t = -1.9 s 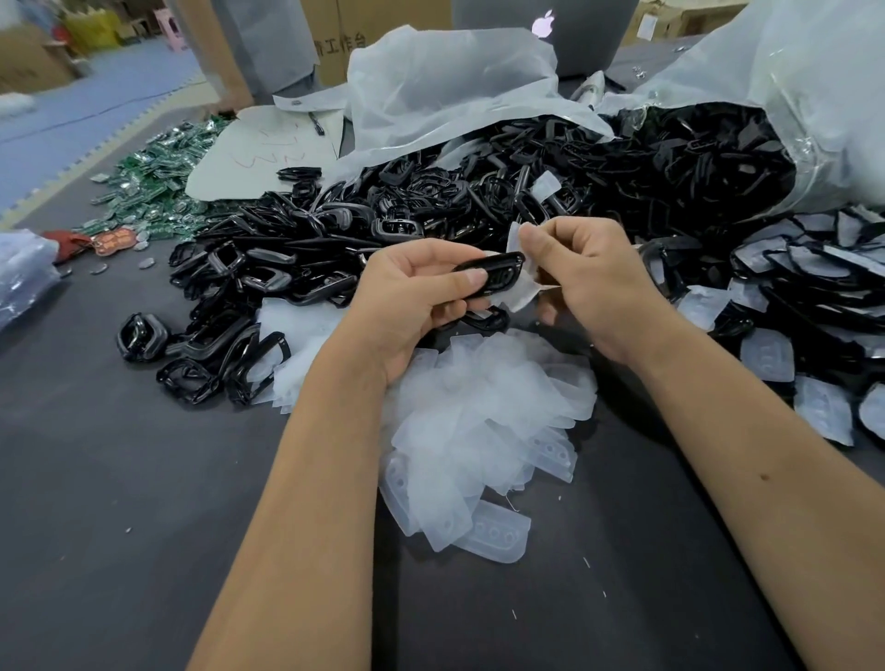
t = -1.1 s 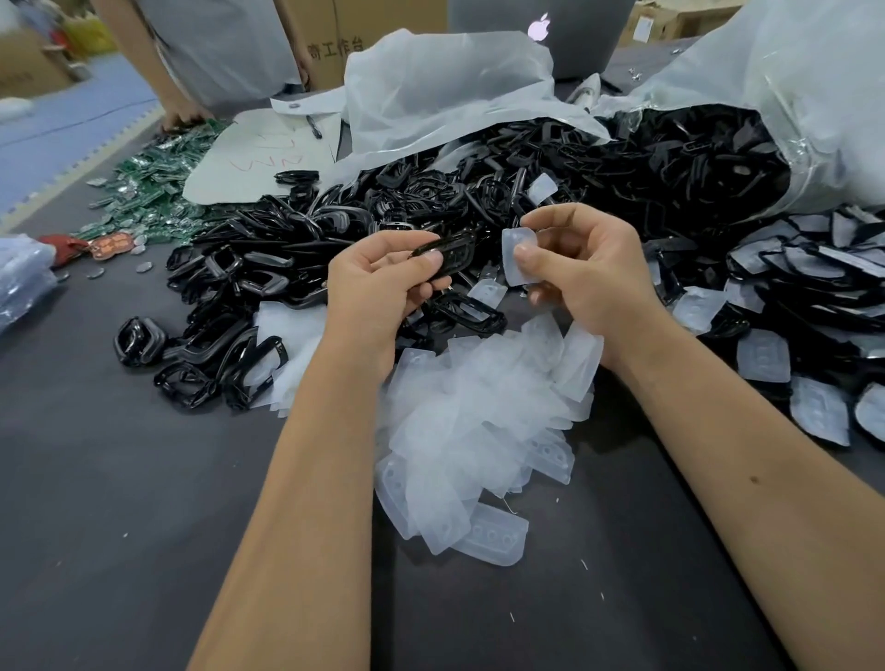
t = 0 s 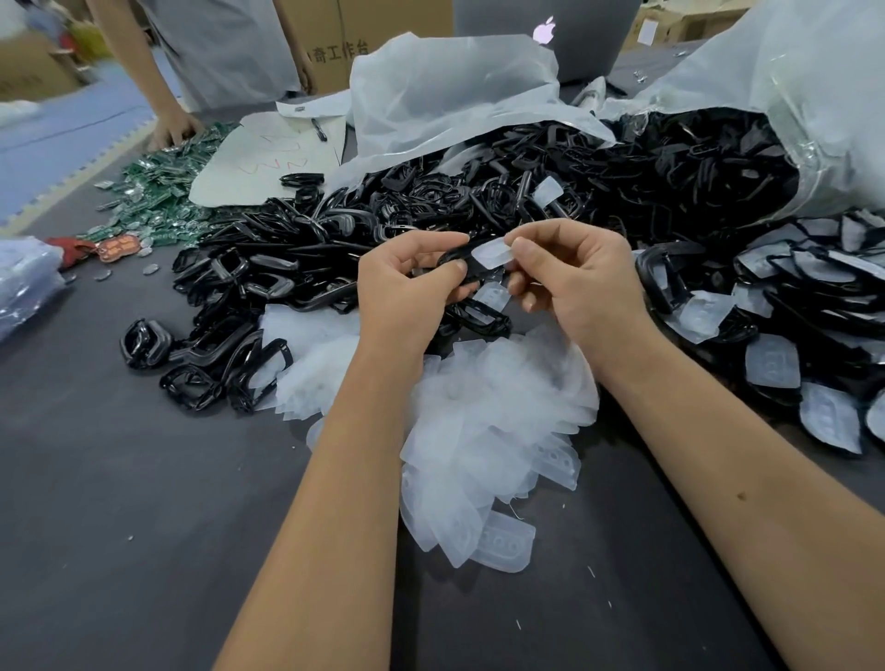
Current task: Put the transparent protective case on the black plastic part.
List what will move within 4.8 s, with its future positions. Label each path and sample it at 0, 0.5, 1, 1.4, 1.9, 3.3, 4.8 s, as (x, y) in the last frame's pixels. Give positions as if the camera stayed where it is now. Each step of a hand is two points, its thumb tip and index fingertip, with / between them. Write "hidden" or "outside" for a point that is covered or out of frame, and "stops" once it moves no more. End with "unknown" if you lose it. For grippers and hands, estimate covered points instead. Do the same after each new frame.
black plastic key fob shell: (470, 260) (477, 264) (479, 261) (485, 268) (488, 268) (495, 266) (498, 268)
left hand: (455, 274)/(466, 246) (455, 275)/(470, 248) (450, 282)/(471, 241) (466, 284)/(488, 244) (478, 271)/(489, 247) (477, 265)/(486, 248) (488, 269)/(489, 257)
right hand: (515, 250)/(507, 246) (511, 253)/(512, 232) (516, 242)/(512, 244) (503, 248)/(522, 261) (506, 245)/(525, 263) (502, 258)/(514, 263) (511, 258)/(509, 261)

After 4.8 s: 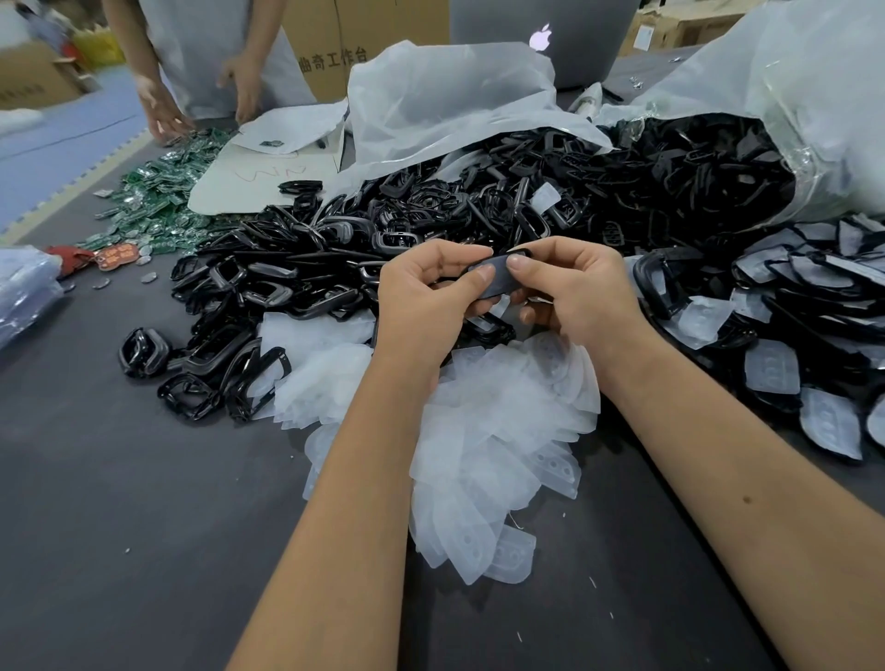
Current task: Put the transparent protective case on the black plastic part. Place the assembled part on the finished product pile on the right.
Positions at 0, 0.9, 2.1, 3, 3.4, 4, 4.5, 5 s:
black plastic key fob shell: (496, 274) (495, 273) (500, 278) (462, 258) (483, 247) (479, 254) (477, 251) (488, 254)
left hand: (486, 276)/(487, 263) (479, 270)/(478, 264) (492, 288)/(492, 269) (415, 228)/(448, 255) (461, 249)/(466, 244) (458, 253)/(464, 251) (454, 252)/(464, 249) (465, 255)/(473, 256)
right hand: (509, 264)/(507, 267) (518, 258)/(523, 263) (522, 257)/(518, 282) (488, 282)/(486, 274) (506, 271)/(494, 272) (512, 277)/(503, 257) (508, 279)/(504, 249) (525, 260)/(505, 245)

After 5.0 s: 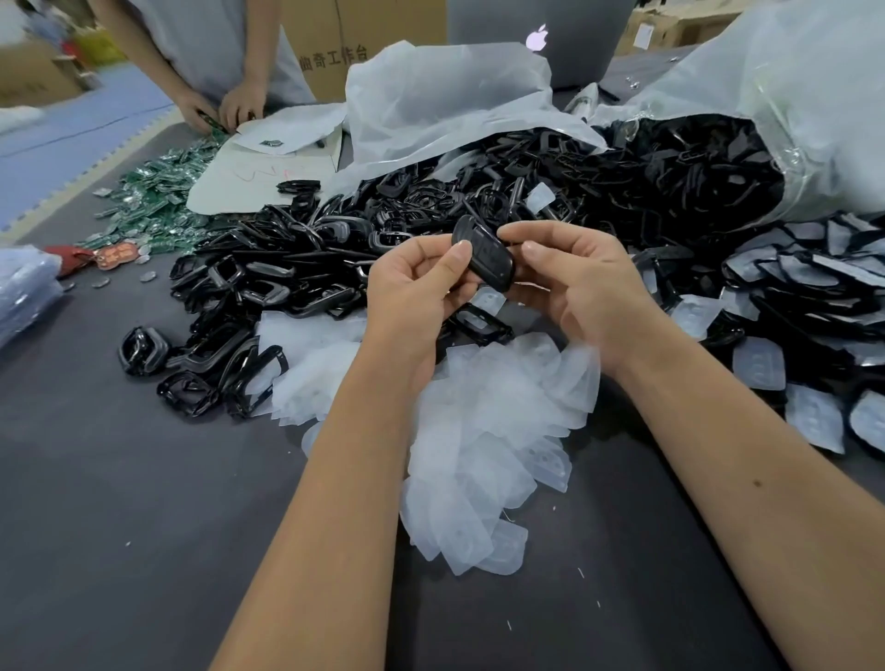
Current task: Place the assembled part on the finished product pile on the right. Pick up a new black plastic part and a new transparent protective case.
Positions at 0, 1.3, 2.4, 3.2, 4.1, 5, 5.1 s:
black plastic key fob shell: (484, 253) (816, 231) hidden hidden hidden hidden hidden
black plastic key fob frame: (480, 325) (480, 325) (480, 325) (489, 331) (454, 276) hidden hidden
left hand: (461, 254)/(470, 255) (782, 240)/(788, 241) (478, 259)/(469, 258) (488, 310)/(461, 312) (476, 295)/(459, 276) (437, 214)/(418, 262) (439, 238)/(432, 259)
right hand: (521, 259)/(501, 244) outside/(815, 214) (479, 280)/(483, 268) (514, 260)/(518, 269) (576, 273)/(551, 242) (574, 251)/(566, 231) (557, 241)/(548, 220)

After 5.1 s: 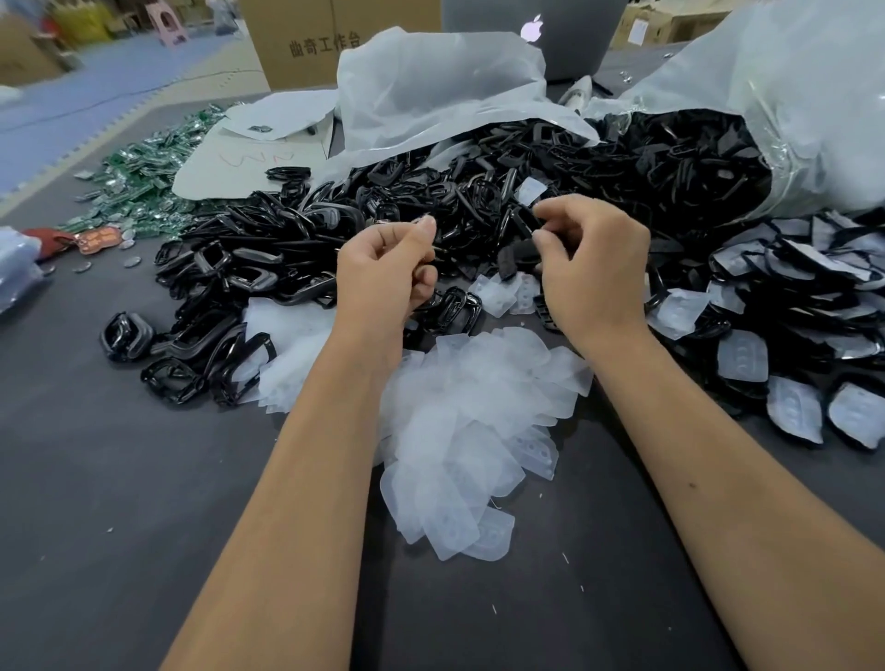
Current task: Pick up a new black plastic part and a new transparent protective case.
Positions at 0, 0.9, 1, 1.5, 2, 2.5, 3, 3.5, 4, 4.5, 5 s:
black plastic key fob frame: hidden (451, 260) (452, 260) (430, 256) (444, 259) (469, 247) (466, 253) (468, 255) (469, 263) (467, 254) (472, 260)
black plastic button insert: (532, 221) (480, 255) (481, 254) (502, 260) (502, 252) (508, 236) (489, 246) (476, 253) (472, 263) stops
left hand: (429, 226)/(422, 247) (455, 254)/(467, 257) (456, 251)/(469, 255) (435, 271)/(461, 241) (441, 254)/(449, 247) (470, 270)/(465, 242) (438, 266)/(456, 247) (433, 263)/(456, 245) (439, 262)/(463, 249) (459, 265)/(461, 243) (464, 273)/(465, 255)
right hand: (547, 232)/(539, 211) (491, 242)/(480, 240) (496, 242)/(476, 237) (503, 254)/(535, 256) (489, 218)/(511, 258) (498, 239)/(518, 219) (505, 235)/(515, 226) (492, 239)/(499, 242) (489, 245)/(496, 246) (490, 243)/(497, 245) (489, 256)/(499, 255)

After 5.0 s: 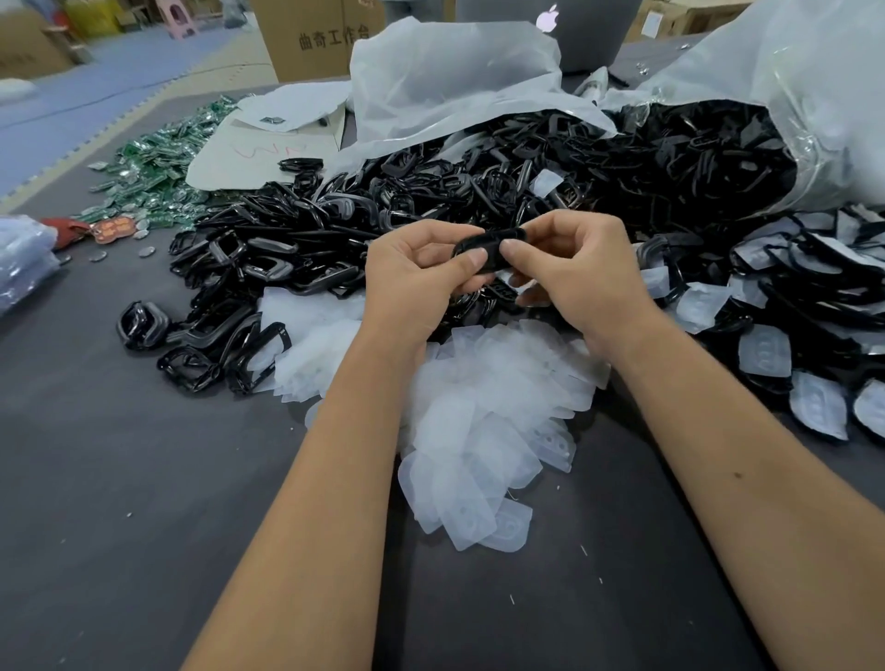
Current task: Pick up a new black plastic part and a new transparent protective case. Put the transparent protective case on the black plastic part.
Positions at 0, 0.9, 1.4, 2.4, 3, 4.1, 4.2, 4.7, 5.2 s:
black plastic key fob frame: (488, 250) (444, 232) (444, 233) (459, 239) (464, 241) (487, 248) stops
black plastic button insert: (491, 252) (447, 232) (447, 233) (462, 239) (467, 241) hidden hidden hidden hidden
translucent silicone cover: hidden hidden (491, 246) (507, 233) (506, 231) (489, 247) stops
left hand: (480, 264)/(481, 245) (435, 243)/(431, 231) (438, 246)/(434, 234) (455, 250)/(449, 237) (457, 253)/(459, 230) (465, 260)/(489, 227) (470, 258)/(490, 227) (474, 250)/(484, 227) (476, 254)/(486, 233)
right hand: (505, 247)/(515, 246) (471, 309)/(486, 313) (502, 237)/(521, 250) (502, 247)/(519, 228) (518, 210)/(517, 207) (510, 227)/(524, 245) (512, 227)/(525, 245) (505, 227)/(522, 245) (511, 236)/(520, 248)

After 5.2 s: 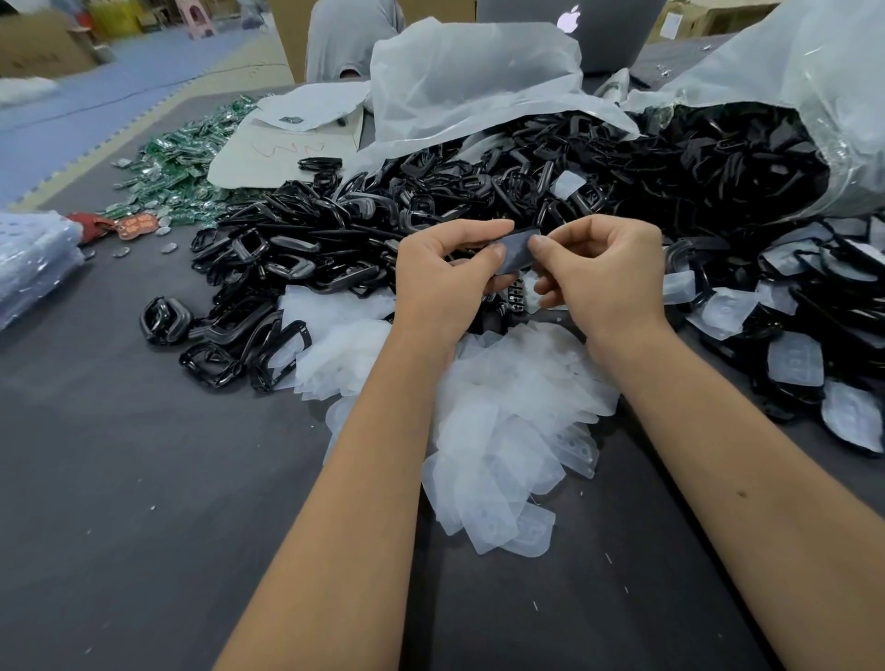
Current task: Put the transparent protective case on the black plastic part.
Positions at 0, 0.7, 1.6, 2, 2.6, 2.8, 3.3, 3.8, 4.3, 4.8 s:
black plastic key fob frame: (513, 252) (510, 252) (516, 250) (512, 251) (509, 252) (507, 256) (499, 252) (499, 259) (493, 250) (504, 222)
translucent silicone cover: (514, 252) (510, 253) (516, 250) (513, 251) (510, 252) (507, 256) (499, 251) (499, 258) (493, 246) hidden
left hand: (498, 256)/(510, 234) (496, 251)/(505, 235) (503, 253)/(507, 235) (496, 254)/(504, 239) (504, 258)/(504, 237) (498, 261)/(498, 238) (487, 243)/(473, 238) (481, 250)/(475, 256) (478, 250)/(468, 235) (476, 222)/(478, 220)
right hand: (534, 238)/(543, 250) (526, 240)/(529, 247) (518, 244)/(522, 250) (531, 239)/(514, 247) (530, 240)/(524, 243) (530, 241)/(522, 249) (520, 246)/(515, 261) (520, 257)/(522, 277) (521, 246)/(514, 247) (528, 232)/(526, 232)

